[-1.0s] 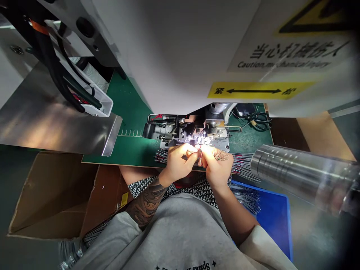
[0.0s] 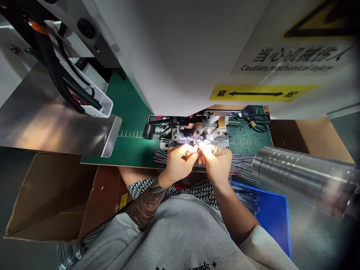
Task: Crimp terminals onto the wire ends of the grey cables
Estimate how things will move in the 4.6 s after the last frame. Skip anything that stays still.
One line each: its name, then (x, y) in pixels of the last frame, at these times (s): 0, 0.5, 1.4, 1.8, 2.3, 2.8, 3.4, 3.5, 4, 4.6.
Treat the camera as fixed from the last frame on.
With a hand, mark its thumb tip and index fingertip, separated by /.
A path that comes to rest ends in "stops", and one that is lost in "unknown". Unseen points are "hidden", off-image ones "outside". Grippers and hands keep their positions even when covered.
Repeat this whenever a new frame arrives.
bunch of grey cables with coloured wire ends: (211, 152) (212, 159) (212, 156) (210, 154) (210, 155) (207, 163) (210, 162) (211, 162) (209, 160) (209, 157)
left hand: (197, 153)/(194, 156) (198, 159)/(193, 162) (198, 151)/(192, 160) (197, 151)/(193, 159) (197, 153)/(191, 159) (196, 161)/(188, 166) (195, 163)/(195, 160) (195, 163)/(195, 160) (197, 163)/(193, 167) (201, 164)/(195, 168)
right hand: (198, 142)/(205, 162) (200, 151)/(202, 167) (199, 148)/(198, 145) (198, 146)/(200, 157) (196, 150)/(193, 146) (194, 160)/(190, 157) (200, 157)/(198, 156) (201, 158)/(199, 158) (200, 158)/(199, 161) (200, 157)/(202, 164)

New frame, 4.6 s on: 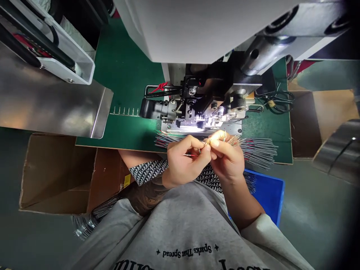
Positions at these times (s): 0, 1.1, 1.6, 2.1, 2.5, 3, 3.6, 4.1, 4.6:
bunch of grey cables with coloured wire ends: (220, 141) (221, 140) (222, 140) (221, 140) (217, 143) (209, 141) (174, 137) (175, 140) (178, 141)
left hand: (210, 149)/(203, 153) (212, 147)/(206, 153) (212, 146)/(205, 151) (211, 144)/(204, 150) (195, 138)/(191, 142) (186, 153)/(187, 143) (176, 155)/(177, 155) (172, 152)/(178, 147) (174, 156)/(176, 151)
right hand: (210, 140)/(212, 148) (212, 139)/(215, 145) (213, 138)/(215, 145) (212, 137)/(213, 145) (201, 147)/(203, 136) (200, 144)/(194, 149) (175, 147)/(179, 140) (182, 145)/(181, 144) (182, 142)/(187, 142)

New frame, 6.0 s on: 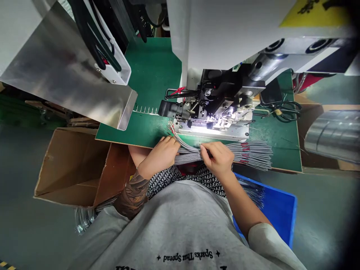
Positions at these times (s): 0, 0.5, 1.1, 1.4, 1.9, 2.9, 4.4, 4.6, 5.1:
bunch of grey cables with coloured wire ends: (187, 146) (189, 144) (189, 136) (183, 135) (182, 138) hidden hidden hidden (186, 130)
bunch of grey cables with coloured wire ends: (186, 155) (183, 150) (195, 149) (187, 155) (185, 155) (201, 136) (196, 149) (196, 149) (199, 148)
left hand: (177, 151)/(177, 149) (177, 149)/(179, 146) (198, 150)/(199, 145) (192, 154)/(191, 149) (191, 153)/(193, 148) (212, 140)/(202, 139) (211, 147)/(212, 147) (210, 147)/(211, 150) (210, 146)/(207, 149)
right hand: (202, 148)/(202, 147) (199, 158)/(200, 148) (206, 153)/(203, 147) (191, 146)/(183, 138) (193, 143)/(187, 139) (222, 141)/(219, 138) (215, 135)/(216, 137) (207, 138)/(212, 146) (216, 133)/(214, 133)

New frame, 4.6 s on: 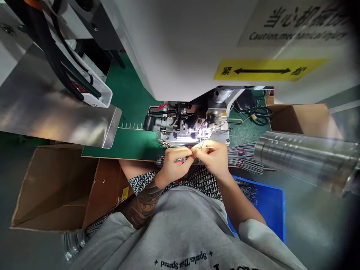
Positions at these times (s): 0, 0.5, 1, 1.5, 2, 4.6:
bunch of grey cables with coloured wire ends: (183, 159) (185, 157) (186, 158) (184, 156) (185, 156) (187, 150)
left hand: (195, 155)/(197, 159) (196, 155)/(193, 158) (198, 155)/(199, 157) (197, 150)/(200, 149) (198, 150)/(198, 151) (200, 148)/(199, 153)
right hand: (192, 148)/(197, 155) (199, 143)/(198, 142) (198, 143)/(198, 144) (202, 140)/(202, 148) (200, 137)/(202, 148) (205, 142)/(204, 155)

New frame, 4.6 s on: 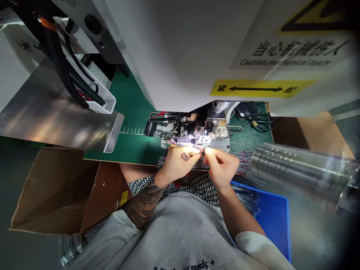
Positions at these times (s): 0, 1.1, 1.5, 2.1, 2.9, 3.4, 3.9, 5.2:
bunch of grey cables with coloured wire ends: (187, 156) (187, 154) (188, 156) (190, 154) (186, 157) (183, 165) stops
left hand: (200, 154)/(199, 159) (199, 152)/(195, 157) (201, 154)/(197, 159) (201, 151)/(192, 159) (199, 154)/(193, 161) (192, 162)/(195, 156) (191, 161)/(188, 156) (199, 156)/(199, 161)
right hand: (205, 148)/(203, 162) (200, 143)/(204, 159) (208, 153)/(206, 152) (201, 147)/(199, 146) (197, 152)/(195, 148) (203, 155)/(207, 155) (196, 160)/(201, 153) (193, 152)/(196, 154)

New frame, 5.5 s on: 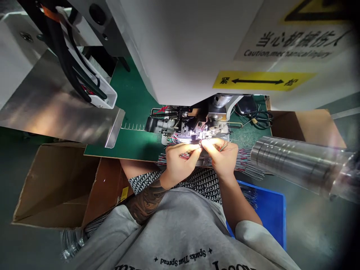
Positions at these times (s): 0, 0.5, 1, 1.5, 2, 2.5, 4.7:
bunch of grey cables with coloured wire ends: (186, 155) (187, 155) (187, 153) (187, 156) (186, 160) (186, 159) (182, 164)
left hand: (200, 149)/(201, 150) (200, 148)/(201, 149) (199, 146)/(200, 149) (200, 152)/(201, 153) (199, 156)/(201, 156) (200, 156)/(201, 156) (197, 164)/(197, 160)
right hand: (201, 141)/(203, 149) (203, 140)/(204, 149) (202, 138)/(204, 148) (204, 148)/(202, 154) (203, 151)/(201, 154) (204, 151)/(200, 154) (194, 151)/(195, 155)

